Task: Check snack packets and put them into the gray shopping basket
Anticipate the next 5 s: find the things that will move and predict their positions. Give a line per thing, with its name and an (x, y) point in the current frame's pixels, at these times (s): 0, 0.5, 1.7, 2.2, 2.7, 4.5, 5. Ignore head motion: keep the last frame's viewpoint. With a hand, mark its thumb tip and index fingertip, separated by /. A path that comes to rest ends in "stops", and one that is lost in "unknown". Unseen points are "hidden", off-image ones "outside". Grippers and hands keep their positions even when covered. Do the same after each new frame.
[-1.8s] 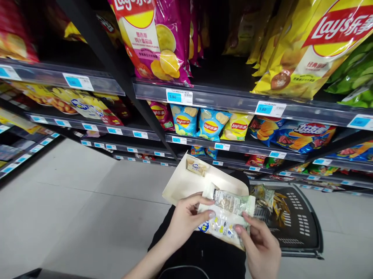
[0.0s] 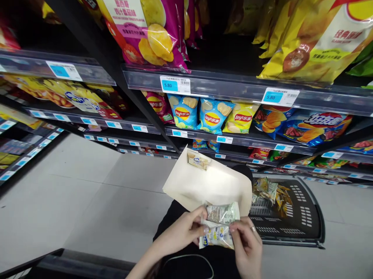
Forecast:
pale yellow snack packet: (219, 226) (219, 226) (227, 214) (232, 217) (246, 218) (223, 221) (236, 222)
right hand: (233, 227)/(229, 231) (235, 227)/(232, 233) (239, 220)/(239, 219) (240, 220)/(243, 223) (262, 219)/(263, 223) (233, 217)/(234, 223) (248, 222)/(250, 226)

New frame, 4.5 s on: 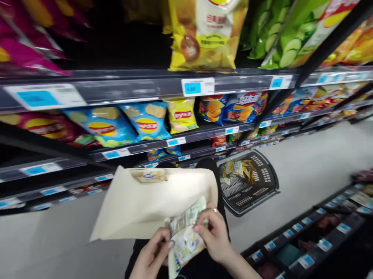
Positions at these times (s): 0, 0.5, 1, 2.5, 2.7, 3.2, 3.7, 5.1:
pale yellow snack packet: (186, 235) (194, 231) (200, 226) (199, 222) (196, 216) (194, 216) (195, 213) (190, 203)
right hand: (194, 226)/(198, 230) (206, 224)/(211, 225) (212, 219)/(221, 222) (211, 210)/(216, 216) (209, 210)/(213, 216) (204, 215)/(208, 213) (205, 211)/(204, 215) (212, 204)/(211, 196)

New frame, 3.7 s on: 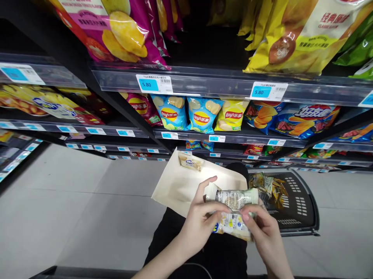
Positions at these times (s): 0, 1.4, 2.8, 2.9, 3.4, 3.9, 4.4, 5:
pale yellow snack packet: (232, 211) (230, 200) (225, 195) (222, 197) (218, 214) (212, 224) (204, 226) (222, 219)
left hand: (221, 210)/(231, 215) (223, 204)/(223, 207) (205, 192)/(204, 190) (203, 190)/(203, 187) (205, 185)/(212, 197) (206, 198)/(206, 201) (201, 194)/(200, 202) (202, 214)/(206, 214)
right hand: (243, 213)/(240, 217) (250, 210)/(255, 202) (232, 206)/(226, 210) (235, 211)/(226, 211) (231, 223)/(219, 215) (228, 232)/(213, 225) (219, 238)/(204, 226) (235, 228)/(226, 223)

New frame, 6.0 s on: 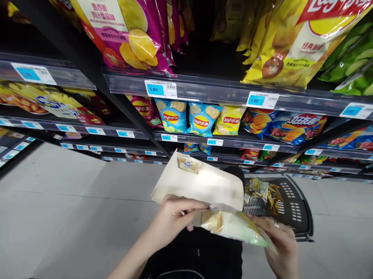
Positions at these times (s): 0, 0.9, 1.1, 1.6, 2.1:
pale yellow snack packet: (232, 225) (227, 215) (224, 214) (225, 212) (228, 213)
left hand: (198, 207)/(209, 208) (205, 208)/(205, 204) (199, 209)/(203, 212) (205, 206)/(199, 205) (206, 207)/(199, 191)
right hand: (256, 226)/(247, 220) (246, 221)/(248, 218) (250, 221)/(243, 220) (244, 223)/(247, 225) (249, 224)/(250, 226)

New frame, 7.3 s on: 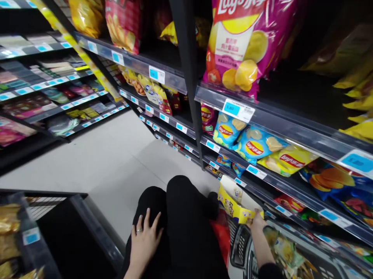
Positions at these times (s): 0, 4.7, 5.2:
gray shopping basket: (283, 254) outside outside
left hand: (157, 227)/(159, 213) (268, 262)/(274, 276) outside

